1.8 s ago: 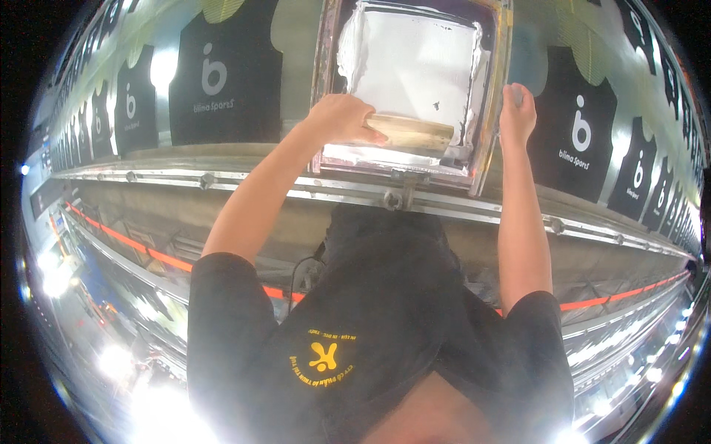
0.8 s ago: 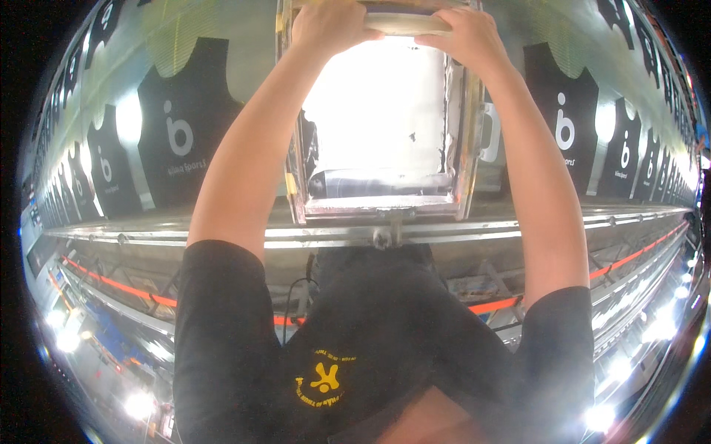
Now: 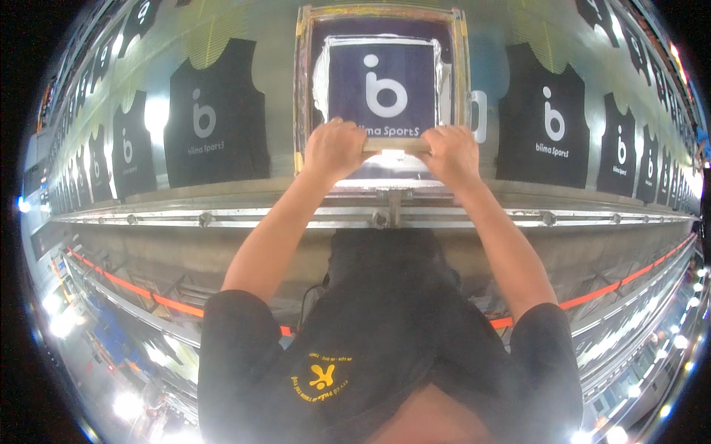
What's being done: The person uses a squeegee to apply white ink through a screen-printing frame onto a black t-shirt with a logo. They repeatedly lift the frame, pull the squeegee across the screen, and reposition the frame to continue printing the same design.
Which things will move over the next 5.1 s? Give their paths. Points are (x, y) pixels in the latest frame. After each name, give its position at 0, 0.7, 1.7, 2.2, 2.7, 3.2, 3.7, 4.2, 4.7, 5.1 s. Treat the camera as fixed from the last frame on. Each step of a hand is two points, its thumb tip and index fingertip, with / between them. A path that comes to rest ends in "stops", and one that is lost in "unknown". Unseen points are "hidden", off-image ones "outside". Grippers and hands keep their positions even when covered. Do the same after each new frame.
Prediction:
screen-printing frame with side handle: (382, 95) (382, 95) (382, 95) (382, 95) (382, 95) (382, 95) (387, 95) (383, 101) (248, 115) (213, 120)
wooden squeegee with orange blade: (392, 145) (396, 74) (397, 61) (397, 101) (399, 152) (404, 103) (393, 38) (388, 176) (254, 183) (210, 157)
left hand: (380, 150)/(355, 142) (382, 83)/(359, 75) (380, 72)/(358, 63) (375, 107)/(360, 99) (391, 168)/(363, 156) (391, 118)/(366, 101) (379, 49)/(372, 39) (371, 191)/(370, 167) (239, 195)/(243, 175) (194, 166)/(199, 152)
right hand: (413, 150)/(428, 143) (410, 83)/(428, 75) (419, 71)/(435, 65) (421, 110)/(432, 102) (413, 165)/(439, 158) (489, 97)/(488, 108) (486, 90)/(486, 95) (493, 68)/(491, 72) (333, 84)/(343, 79) (274, 96)/(287, 91)

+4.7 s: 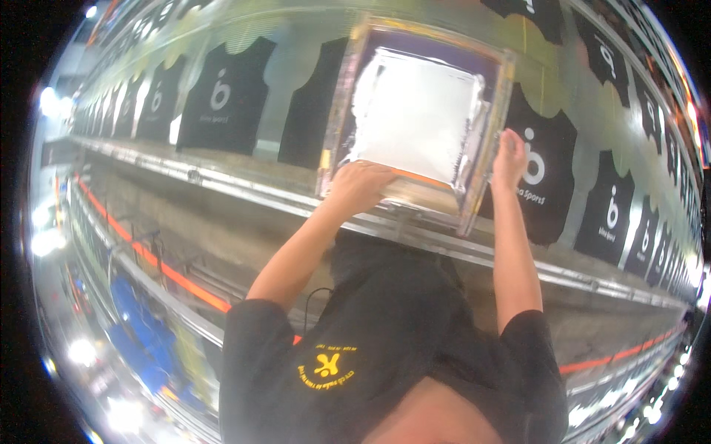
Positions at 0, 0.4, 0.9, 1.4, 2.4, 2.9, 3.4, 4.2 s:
screen-printing frame with side handle: (418, 120) (366, 105) (357, 101) stops
wooden squeegee with orange blade: (404, 189) (358, 142) (385, 53) (369, 92) (381, 57) (353, 155) (349, 173) (358, 131)
left hand: (379, 194)/(392, 176) (331, 142)/(342, 131) (360, 57)/(352, 55) (351, 99)/(339, 90) (363, 66)/(348, 58) (332, 158)/(328, 142) (325, 180)/(324, 162) (333, 133)/(334, 122)
right hand: (505, 132)/(507, 131) (449, 116)/(456, 116) (436, 86)/(459, 88) (383, 101)/(398, 98) (394, 70)/(411, 67) (379, 164)/(385, 157) (381, 186)/(382, 176) (382, 142)/(390, 136)

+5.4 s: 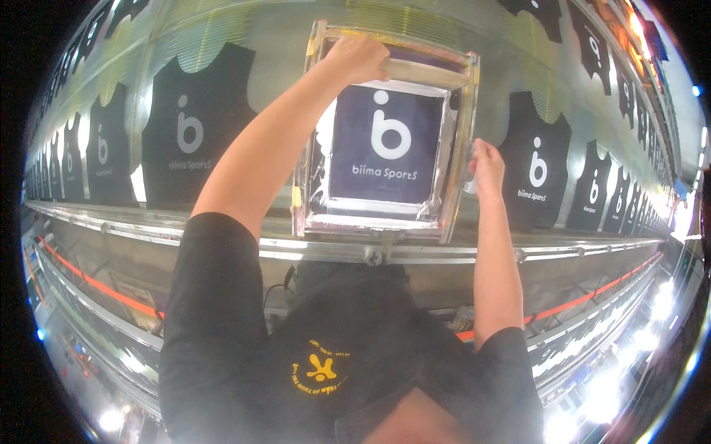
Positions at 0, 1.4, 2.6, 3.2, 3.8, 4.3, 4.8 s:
screen-printing frame with side handle: (388, 134) (205, 128) (193, 133) stops
wooden squeegee with orange blade: (407, 71) (203, 202) (205, 139) (197, 176) (208, 82) (201, 191) (195, 147)
left hand: (390, 81)/(380, 63) (181, 208)/(189, 194) (190, 145)/(189, 136) (183, 180)/(182, 174) (198, 93)/(191, 88) (186, 203)/(186, 181) (185, 157)/(180, 150)
right hand: (481, 139)/(478, 143) (277, 113)/(287, 114) (217, 142)/(226, 131) (212, 178)/(216, 171) (214, 89)/(230, 79) (224, 204)/(218, 192) (211, 153)/(214, 146)

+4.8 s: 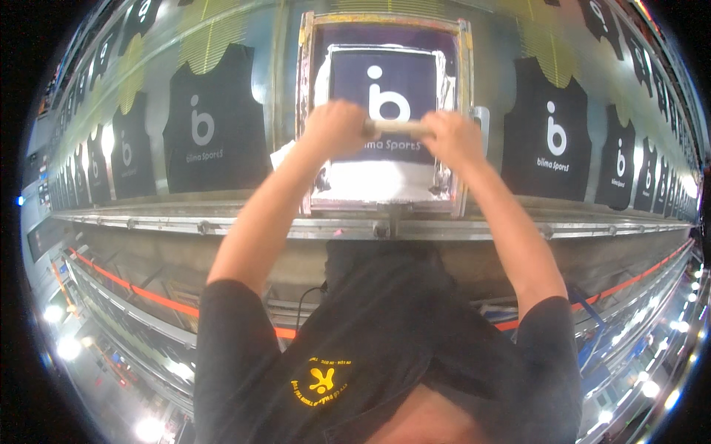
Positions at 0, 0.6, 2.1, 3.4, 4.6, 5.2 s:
screen-printing frame with side handle: (384, 112) (384, 112) (392, 111) (212, 131) (200, 131) (200, 131)
wooden squeegee with orange blade: (393, 129) (394, 129) (400, 49) (206, 195) (213, 118) (205, 165)
left hand: (375, 138)/(358, 130) (376, 135)/(361, 126) (378, 63)/(384, 46) (190, 200)/(198, 185) (198, 131)/(194, 121) (193, 175)/(187, 167)
right hand: (418, 138)/(429, 130) (418, 136)/(425, 128) (488, 102)/(487, 107) (277, 105)/(289, 102) (229, 123)/(234, 113) (217, 169)/(219, 159)

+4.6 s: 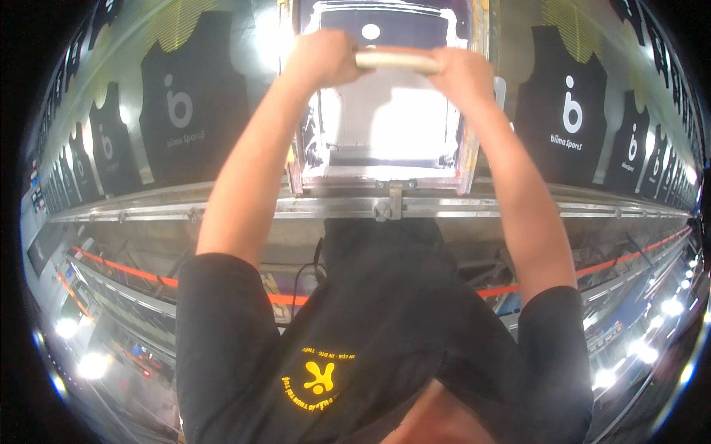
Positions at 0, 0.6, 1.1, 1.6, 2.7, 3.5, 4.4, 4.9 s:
wooden squeegee with orange blade: (396, 61) (388, 123) (392, 5) (385, 148) (396, 16) (367, 127) (399, 4) (383, 166)
left hand: (370, 73)/(351, 57) (361, 134)/(338, 121) (370, 16)/(347, 6) (353, 162)/(345, 140) (369, 29)/(351, 19) (358, 152)/(330, 130) (363, 16)/(369, 5) (351, 177)/(369, 155)
right hand: (422, 74)/(431, 64) (417, 132)/(424, 120) (420, 19)/(431, 12) (422, 160)/(422, 147) (418, 34)/(438, 25) (382, 152)/(408, 131) (496, 75)/(494, 76) (504, 54)/(501, 54)

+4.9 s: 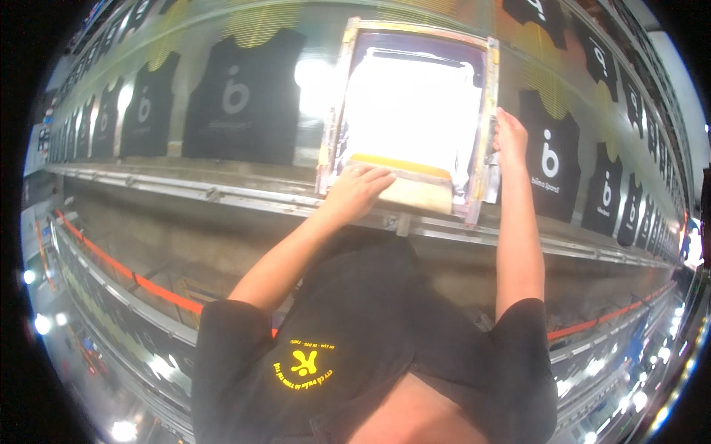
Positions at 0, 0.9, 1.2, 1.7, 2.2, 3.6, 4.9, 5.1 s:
screen-printing frame with side handle: (412, 118) (256, 99) (255, 105) (243, 100) stops
wooden squeegee with orange blade: (401, 184) (228, 159) (250, 79) (262, 49) (242, 136) (239, 144) (251, 104) (237, 157)
left hand: (373, 192)/(392, 173) (205, 166)/(219, 149) (228, 86)/(238, 77) (249, 61)/(240, 57) (222, 140)/(225, 129) (220, 148)/(218, 141) (231, 109)/(230, 103) (217, 157)/(219, 150)
right hand: (498, 110)/(495, 111) (320, 97)/(328, 98) (318, 90)/(327, 92) (267, 53)/(285, 43) (260, 144)/(261, 135) (258, 152)/(259, 145) (267, 110)/(274, 102) (260, 161)/(259, 156)

